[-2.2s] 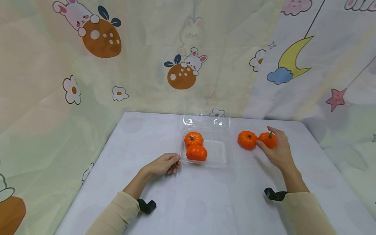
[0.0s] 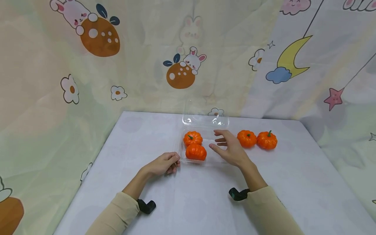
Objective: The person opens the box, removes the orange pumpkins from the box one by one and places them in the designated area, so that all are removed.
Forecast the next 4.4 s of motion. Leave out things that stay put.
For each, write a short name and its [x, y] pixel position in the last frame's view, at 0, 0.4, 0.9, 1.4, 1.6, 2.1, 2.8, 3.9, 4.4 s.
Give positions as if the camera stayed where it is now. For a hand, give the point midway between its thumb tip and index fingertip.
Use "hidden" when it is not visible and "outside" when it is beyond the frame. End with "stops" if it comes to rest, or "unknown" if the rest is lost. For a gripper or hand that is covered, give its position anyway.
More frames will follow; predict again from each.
orange toy pumpkin: [196, 153] [196, 153] [196, 153] [196, 153] [195, 153] [195, 153] [197, 153] [202, 150] [204, 147]
right hand: [213, 139] [207, 141] [204, 141] [201, 142] [200, 142] [198, 146] [199, 147] [203, 149] [206, 148]

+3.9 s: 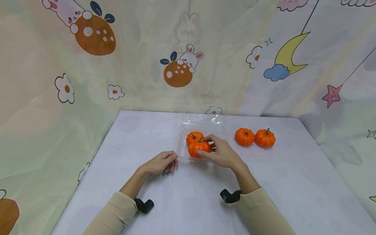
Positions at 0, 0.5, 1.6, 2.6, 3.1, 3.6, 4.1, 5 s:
orange toy pumpkin: [199, 149] [201, 145] [224, 139] [256, 135] [273, 132] [288, 132] [293, 137] [288, 143]
right hand: [201, 147] [203, 146] [228, 140] [261, 137] [278, 133] [295, 133] [300, 138] [297, 144]

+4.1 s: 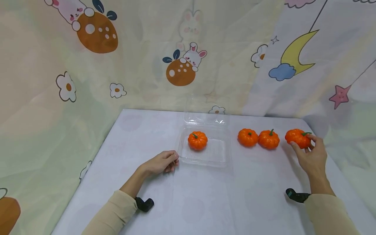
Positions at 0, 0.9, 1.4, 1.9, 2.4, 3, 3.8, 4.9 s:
right hand: [305, 139] [302, 145] [305, 144] [300, 140] [289, 136] [269, 130] [238, 131] [203, 140]

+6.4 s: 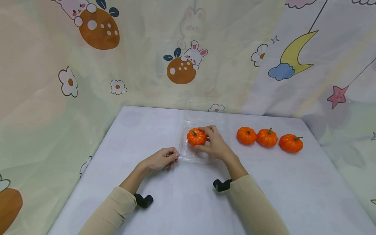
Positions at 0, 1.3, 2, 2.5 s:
small orange toy pumpkin: [197, 137] [242, 138] [252, 148] [253, 151]
right hand: [198, 138] [245, 140] [256, 150] [257, 154]

